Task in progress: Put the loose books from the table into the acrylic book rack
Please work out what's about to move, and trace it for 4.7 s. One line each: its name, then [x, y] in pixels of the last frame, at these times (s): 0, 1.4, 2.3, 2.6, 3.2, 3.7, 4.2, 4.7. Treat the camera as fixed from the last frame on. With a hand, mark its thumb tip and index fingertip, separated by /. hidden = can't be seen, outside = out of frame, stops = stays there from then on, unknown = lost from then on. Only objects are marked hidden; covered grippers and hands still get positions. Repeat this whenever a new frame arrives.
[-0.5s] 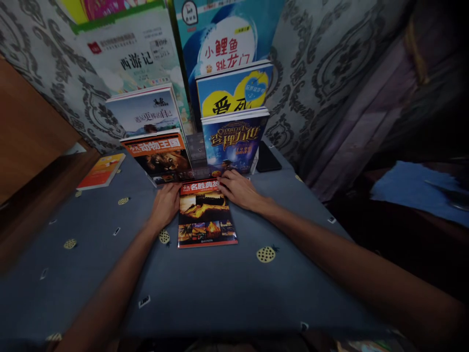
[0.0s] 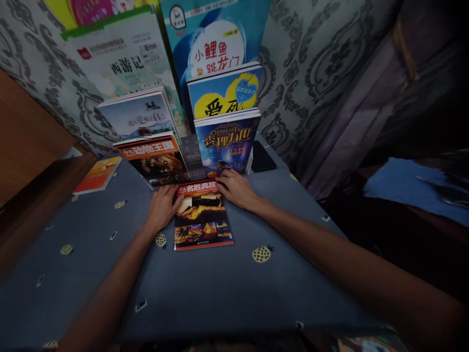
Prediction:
red and black book with Great Wall cover (名胜典故): [202, 214] [202, 214] [202, 214] [202, 214] [202, 214] [202, 213] [200, 213] [195, 197]
left hand: [181, 194]/[182, 187] [222, 215]/[227, 202] [234, 246]/[232, 218] [235, 248]/[231, 220] [216, 217]/[217, 216] [187, 197]/[183, 189] [180, 190]/[178, 188] [165, 179]/[168, 174]
right hand: [217, 184]/[213, 181] [219, 184]/[215, 183] [216, 186]/[215, 182] [218, 195]/[216, 189] [223, 232]/[218, 207] [222, 243]/[215, 207] [223, 244]/[214, 207] [222, 216]/[215, 189]

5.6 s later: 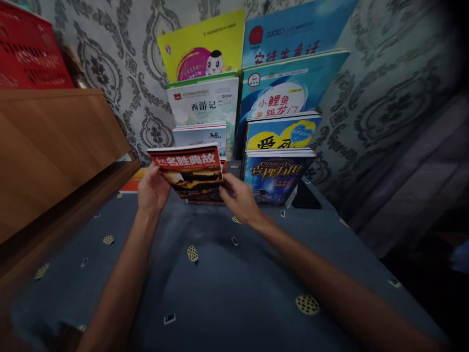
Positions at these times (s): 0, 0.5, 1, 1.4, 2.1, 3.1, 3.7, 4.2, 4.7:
red and black book with Great Wall cover (名胜典故): [193, 176] [201, 172] [205, 169] [206, 168] [201, 179] [201, 174] [203, 181] stops
left hand: [161, 165]/[167, 160] [175, 160]/[179, 155] [179, 159]/[183, 159] [180, 158]/[184, 156] [176, 174]/[176, 167] [189, 176]/[191, 172] [189, 182]/[187, 178] [188, 179]/[187, 173] [185, 177]/[184, 174]
right hand: [221, 188]/[215, 187] [225, 181]/[222, 181] [227, 182]/[224, 179] [228, 181]/[224, 178] [223, 186]/[223, 186] [225, 185]/[219, 182] [226, 185]/[223, 174] [228, 184]/[218, 175] [226, 187]/[220, 172]

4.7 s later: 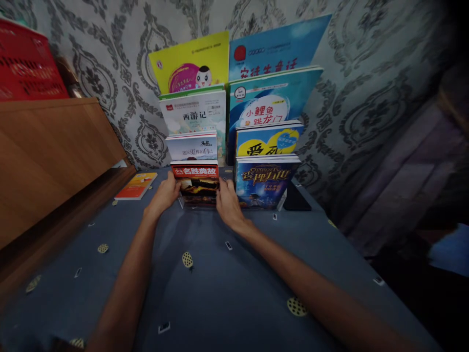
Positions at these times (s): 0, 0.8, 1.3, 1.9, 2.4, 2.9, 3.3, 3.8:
right hand: [219, 192]/[213, 177] [219, 191]/[214, 176] [219, 193]/[215, 176] [217, 193]/[213, 178] [217, 193]/[214, 177] [217, 193]/[214, 177] [218, 196]/[213, 179] [219, 203]/[214, 183]

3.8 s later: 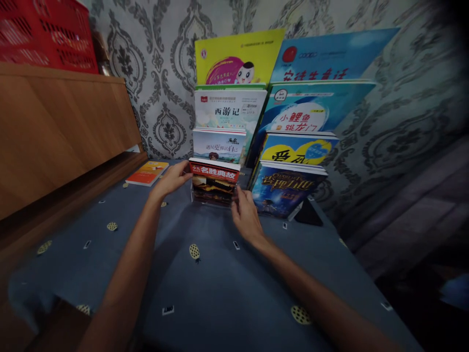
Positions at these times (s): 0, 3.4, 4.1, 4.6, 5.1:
orange and yellow book: [147, 173] [159, 191] [161, 193] [166, 215] [183, 236]
left hand: [191, 175]/[195, 170] [176, 201]/[175, 197] [162, 180]/[161, 180] [162, 196]/[156, 196] [174, 212]/[160, 214]
right hand: [234, 202]/[232, 182] [224, 222]/[214, 218] [225, 222]/[215, 218] [229, 224]/[219, 220] [255, 235]/[243, 232]

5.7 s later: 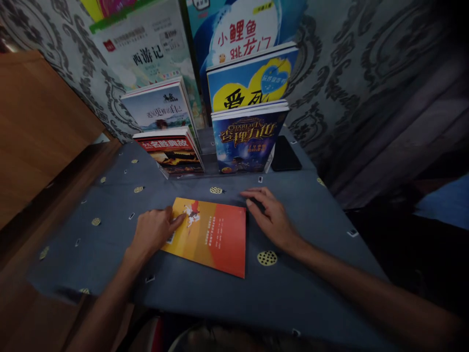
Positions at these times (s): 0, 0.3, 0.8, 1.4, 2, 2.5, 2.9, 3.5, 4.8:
orange and yellow book: [207, 234] [232, 243] [259, 255] [256, 245] [245, 236] [253, 236] [256, 232] [253, 239] [253, 239]
left hand: [182, 214]/[168, 222] [198, 222]/[187, 232] [213, 230]/[208, 244] [216, 262]/[213, 232] [212, 201]/[216, 196] [221, 194]/[228, 190] [219, 194]/[223, 197] stops
right hand: [247, 200]/[236, 195] [250, 200]/[239, 195] [237, 222]/[223, 219] [265, 214]/[258, 209] [270, 256]/[261, 234] [268, 201]/[258, 189] [266, 191]/[253, 184] [238, 207]/[223, 197] unknown

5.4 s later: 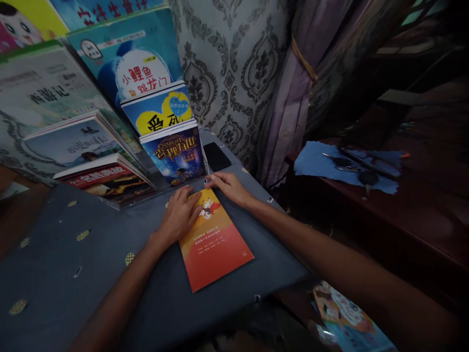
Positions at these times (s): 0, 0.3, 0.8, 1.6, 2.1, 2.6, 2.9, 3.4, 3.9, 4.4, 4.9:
left hand: [200, 205]/[203, 195] [208, 201]/[213, 192] [211, 204]/[215, 198] [216, 210]/[220, 202] [216, 211]/[220, 203] [218, 216]/[224, 206] [219, 217]/[223, 207] [219, 217]/[224, 208] [220, 219]/[226, 211] [226, 229]/[231, 219] [243, 270]/[241, 227]
right hand: [209, 175]/[203, 179] [207, 174]/[203, 179] [208, 176]/[202, 182] [208, 176]/[202, 181] [207, 176]/[204, 184] [205, 177]/[205, 187] [207, 177]/[206, 187] [208, 179]/[207, 189] [208, 182]/[207, 191] [209, 187]/[208, 195] [210, 188]/[209, 196]

